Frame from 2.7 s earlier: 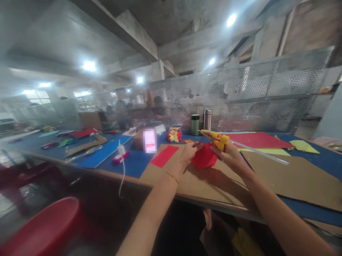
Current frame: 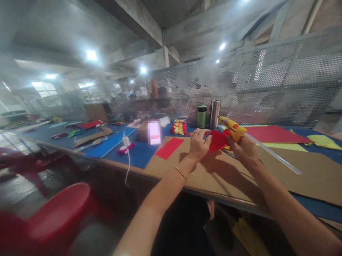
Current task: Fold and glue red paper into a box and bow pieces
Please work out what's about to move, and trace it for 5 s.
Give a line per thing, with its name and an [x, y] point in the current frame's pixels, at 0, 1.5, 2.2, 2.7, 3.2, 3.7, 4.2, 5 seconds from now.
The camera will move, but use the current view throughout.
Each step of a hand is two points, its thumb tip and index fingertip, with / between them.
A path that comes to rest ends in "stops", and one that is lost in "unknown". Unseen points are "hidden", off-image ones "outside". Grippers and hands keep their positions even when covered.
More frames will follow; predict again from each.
red folded paper box: [217, 140] [217, 137] [211, 143] [208, 141] [211, 148] [212, 144] [214, 141] [213, 144]
yellow hot glue gun: hidden hidden [243, 125] [293, 162] [290, 167] stops
left hand: [213, 136]/[212, 134] [216, 137]/[213, 133] [215, 136]/[212, 136] [215, 135]/[213, 135] [215, 135]/[212, 137] [206, 130]/[206, 129] [215, 134]/[213, 135] [212, 134]/[212, 136]

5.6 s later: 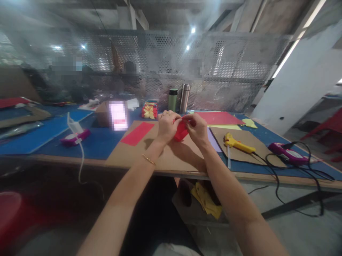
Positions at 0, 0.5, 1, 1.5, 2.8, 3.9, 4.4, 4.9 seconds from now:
right hand: [184, 122]/[183, 120] [184, 117]/[186, 120] [183, 119]/[183, 119] [185, 119]/[188, 123] [185, 120]/[186, 120] [186, 122]/[184, 120] [185, 119]/[188, 122] [187, 124]/[189, 125]

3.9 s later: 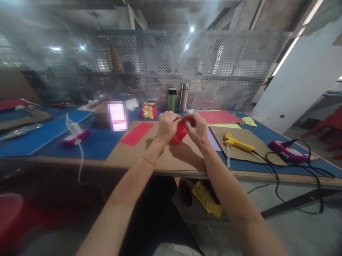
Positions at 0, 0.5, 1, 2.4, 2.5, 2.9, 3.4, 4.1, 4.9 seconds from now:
right hand: [185, 121]/[183, 119] [184, 119]/[187, 122] [186, 124]/[188, 125] [182, 119]/[182, 118] [183, 118]/[183, 118] [183, 117]/[185, 115] [184, 119]/[185, 117] [185, 120]/[182, 121] [186, 121]/[183, 122]

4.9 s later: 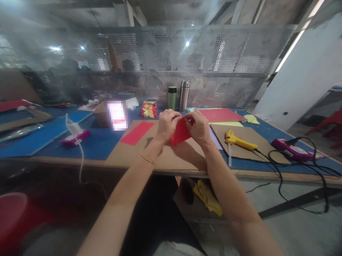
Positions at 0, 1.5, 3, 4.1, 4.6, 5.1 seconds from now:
red folded paper box: [181, 131] [182, 131] [186, 133] [186, 136] stops
yellow hot glue gun: [237, 140] [237, 140] [227, 129] [215, 134] stops
left hand: [180, 117]/[182, 119] [183, 118]/[181, 119] [185, 120]/[187, 120] [188, 123]/[190, 122] stops
right hand: [186, 119]/[183, 120] [188, 117]/[185, 120] [230, 136]/[217, 141] [219, 142]/[218, 151] [215, 145]/[208, 139] [216, 144]/[208, 139]

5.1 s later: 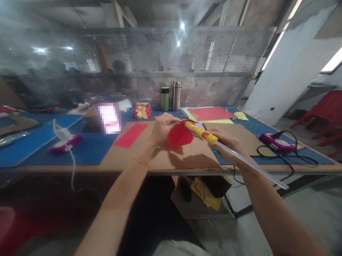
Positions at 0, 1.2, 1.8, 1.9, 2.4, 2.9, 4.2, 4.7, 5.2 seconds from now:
red folded paper box: [180, 136] [180, 135] [179, 136] [179, 135] [179, 135] [179, 136] [177, 132] [176, 128] [176, 123]
yellow hot glue gun: [204, 134] [205, 133] [205, 133] [206, 133] [206, 133] [206, 133] [223, 128] [229, 131] [233, 137]
left hand: [180, 123]/[182, 123] [181, 121]/[182, 122] [180, 122]/[183, 122] [180, 121]/[182, 122] [182, 122]/[183, 123] [182, 123]/[183, 123] [176, 118]/[176, 118] [172, 113]/[170, 115] [169, 115]/[170, 119]
right hand: [207, 143]/[200, 138] [208, 141]/[201, 138] [209, 141]/[202, 138] [210, 141]/[203, 139] [209, 141]/[203, 139] [211, 140]/[203, 139] [226, 134]/[226, 145] [227, 133]/[227, 135] [201, 135]/[200, 139]

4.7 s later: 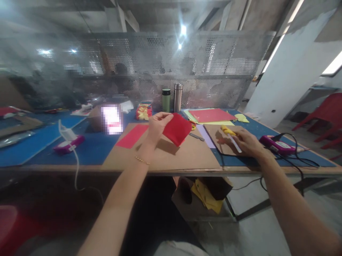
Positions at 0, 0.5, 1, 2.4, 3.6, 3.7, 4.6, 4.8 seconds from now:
red folded paper box: [177, 129] [177, 124] [180, 130] [176, 157] [181, 162] stops
yellow hot glue gun: [230, 132] [234, 139] [234, 139] [234, 139] [234, 139] [234, 139] [236, 140] [237, 140]
left hand: [173, 115]/[172, 116] [171, 117]/[171, 120] [187, 155]/[191, 148] [171, 150]/[171, 147] [169, 156]/[171, 161] stops
right hand: [228, 135]/[228, 137] [202, 136]/[201, 140] [187, 143]/[183, 145] unknown

